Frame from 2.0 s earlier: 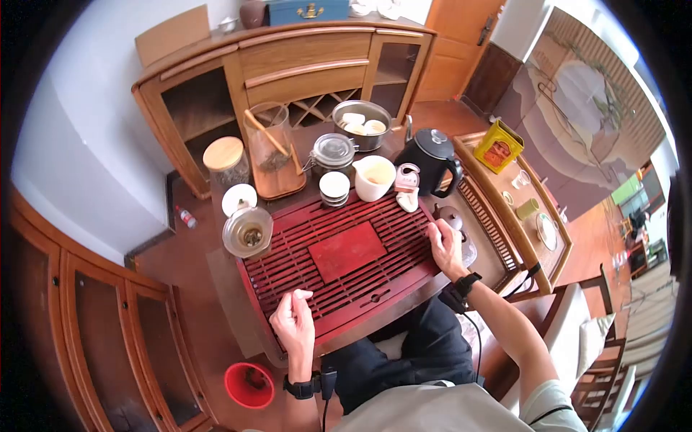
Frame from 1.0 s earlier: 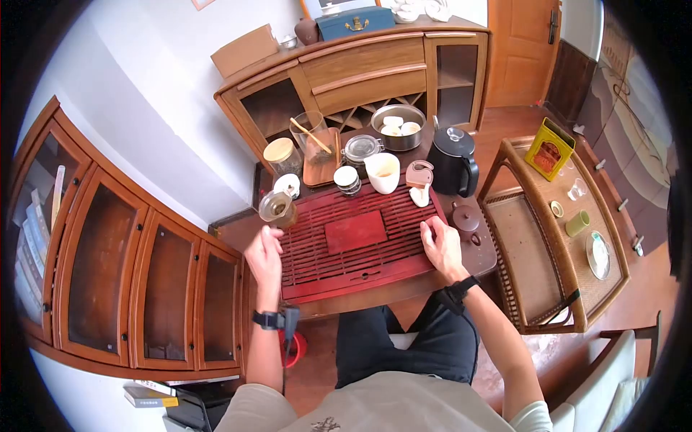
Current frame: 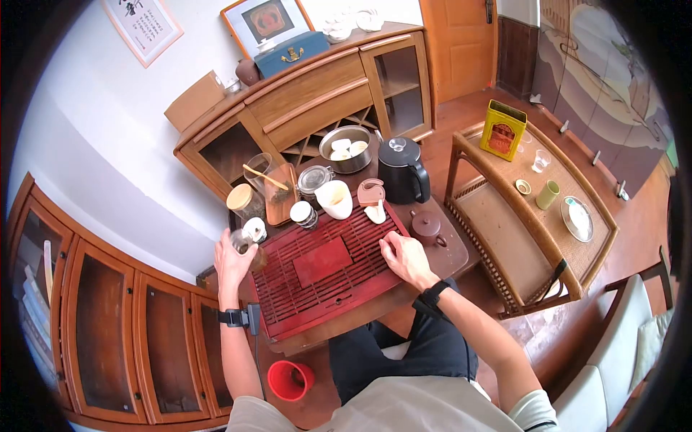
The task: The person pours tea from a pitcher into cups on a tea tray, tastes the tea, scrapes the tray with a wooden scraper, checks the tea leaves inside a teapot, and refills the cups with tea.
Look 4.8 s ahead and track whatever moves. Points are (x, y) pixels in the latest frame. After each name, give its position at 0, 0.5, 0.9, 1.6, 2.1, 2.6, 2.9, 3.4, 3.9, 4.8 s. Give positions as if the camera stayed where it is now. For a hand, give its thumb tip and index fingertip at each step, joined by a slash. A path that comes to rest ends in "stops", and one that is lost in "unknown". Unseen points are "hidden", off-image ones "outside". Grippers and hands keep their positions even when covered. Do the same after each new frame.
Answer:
glass tea strainer: (241, 241) (322, 186) (334, 194) stops
small white teacup: (302, 212) hidden hidden (301, 210) (300, 230) (334, 255) stops
small white teacup: hidden hidden hidden hidden (306, 216) (306, 216) (306, 215) (286, 217) (298, 266) (299, 266)
left hand: (256, 247)/(226, 228) (337, 200)/(308, 168) (344, 204)/(317, 170) (313, 217)/(292, 194) (313, 238)/(291, 213) (324, 241)/(300, 216) (317, 213)/(296, 194) (300, 220)/(278, 199) (312, 270)/(293, 248) (315, 228)/(302, 208)

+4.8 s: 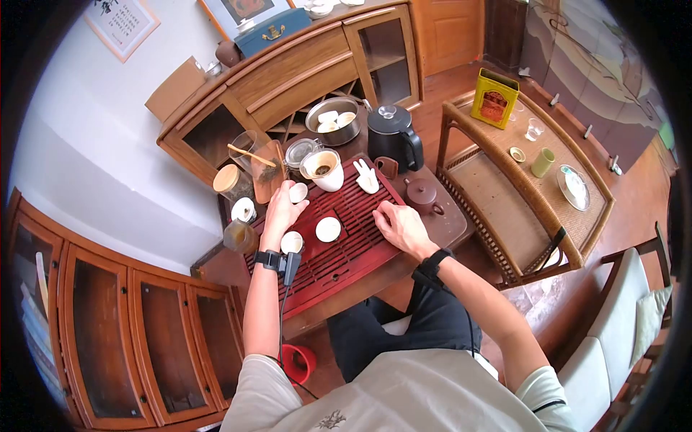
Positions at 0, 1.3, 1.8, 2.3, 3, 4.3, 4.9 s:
small white teacup: (297, 192) (298, 212) stops
left hand: (306, 203)/(291, 183) (273, 270)/(271, 265) (273, 274)/(275, 272) (271, 274)/(276, 272) (266, 273)/(271, 271) (237, 247)/(211, 239) (254, 234)/(215, 230)
right hand: (377, 212)/(384, 215) (381, 179)/(385, 173) (382, 159)/(373, 153) (382, 151)/(387, 142) (371, 176)/(377, 168) (367, 199)/(377, 205) (367, 199)/(376, 204)

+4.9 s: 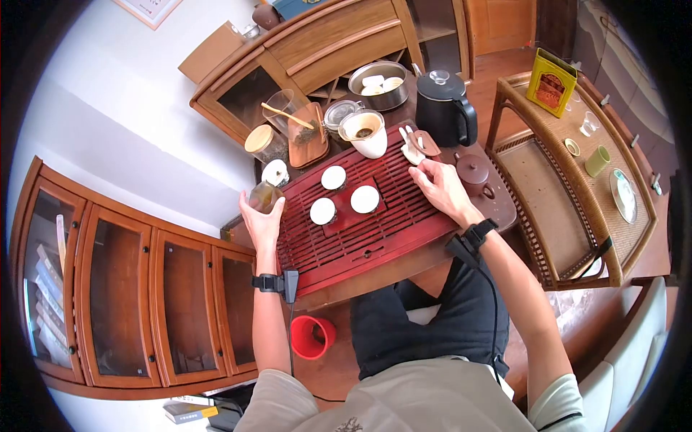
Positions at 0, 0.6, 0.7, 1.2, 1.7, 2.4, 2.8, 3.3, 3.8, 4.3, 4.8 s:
glass tea pitcher: (266, 199) (261, 213) (267, 218) (291, 224) (295, 221) (292, 217) (290, 215) (290, 218) (283, 208) (319, 201) (334, 197)
left hand: (282, 198)/(241, 191) (275, 221)/(234, 195) (280, 229)/(242, 197) (302, 242)/(275, 195) (304, 240)/(282, 192) (299, 238)/(282, 186) (295, 237)/(277, 184) (296, 239)/(280, 186) (294, 228)/(269, 179) (324, 223)/(308, 164) (334, 221)/(326, 159)

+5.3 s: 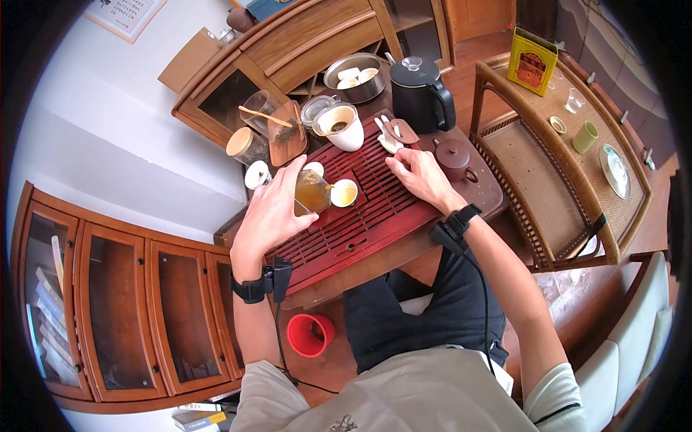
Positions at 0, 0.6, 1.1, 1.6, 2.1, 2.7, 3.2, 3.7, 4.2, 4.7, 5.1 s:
glass tea pitcher: (311, 192) (309, 193) (270, 177) (282, 178) (283, 176) (278, 173) (249, 187) (250, 200) stops
left hand: (312, 219)/(301, 157) (311, 218)/(297, 156) (283, 193)/(252, 146) (289, 199)/(268, 148) (287, 198)/(270, 144) (286, 192)/(263, 143) (259, 192)/(225, 171) (261, 201)/(227, 190) (211, 268)/(203, 240) (186, 304)/(186, 275) (205, 332)/(213, 308)

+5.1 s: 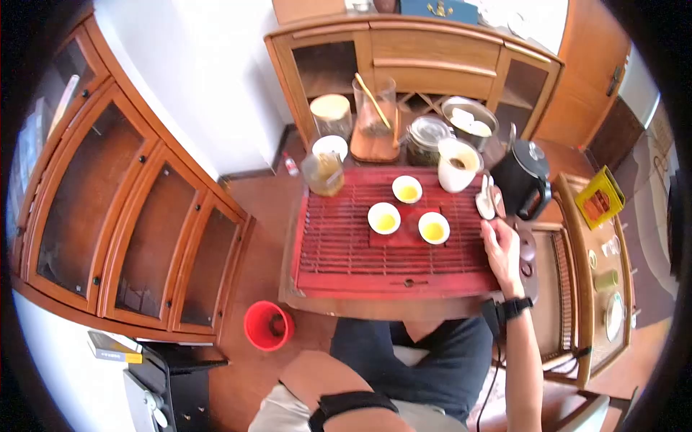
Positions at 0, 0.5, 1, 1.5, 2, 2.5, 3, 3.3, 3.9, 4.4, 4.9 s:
small white teacup: (434, 228) (434, 228) (434, 228) (434, 228) (433, 229) (471, 160) (471, 140) (468, 138) (473, 124) (472, 232) (349, 214)
left hand: (397, 394)/(419, 351) (423, 415)/(438, 393) (358, 302)/(360, 321) (316, 235)/(320, 237) (319, 237)/(326, 241) (320, 235)/(326, 239) (320, 234)/(326, 237) (319, 234)/(325, 237) (319, 234)/(325, 237) (319, 234)/(326, 237) (306, 232)/(316, 235)
right hand: (484, 223)/(485, 234) (484, 222)/(485, 235) (483, 223)/(483, 234) (468, 229)/(473, 221) (422, 247)/(437, 212) (460, 178)/(471, 149) (473, 155)/(468, 126) (475, 147)/(466, 130) (482, 135)/(468, 111) (466, 252)/(471, 215) (353, 233)/(349, 199)

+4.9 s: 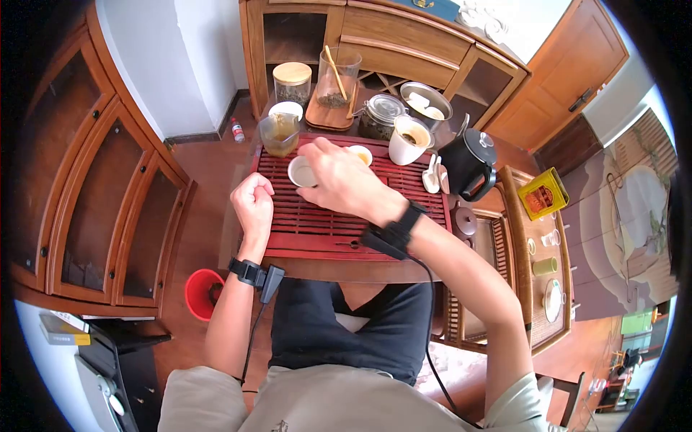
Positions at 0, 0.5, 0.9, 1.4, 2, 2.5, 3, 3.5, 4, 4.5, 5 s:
small white teacup: (333, 182) (333, 182) (333, 182) (344, 172) (434, 115) (428, 117) (425, 103) (404, 173) (412, 213) stops
small white teacup: (360, 156) (360, 156) (360, 156) (360, 156) (360, 156) (360, 156) (360, 156) (360, 156) (360, 156) (357, 157) (373, 130)
right hand: (306, 190)/(306, 157) (301, 177)/(315, 142) (328, 207)/(337, 165) (337, 191)/(346, 158) (427, 128)/(435, 101) (432, 130)/(426, 102) (437, 111)/(417, 96) (398, 191)/(408, 159) (405, 231)/(418, 201) (354, 177)/(367, 146) (367, 149)/(375, 118)

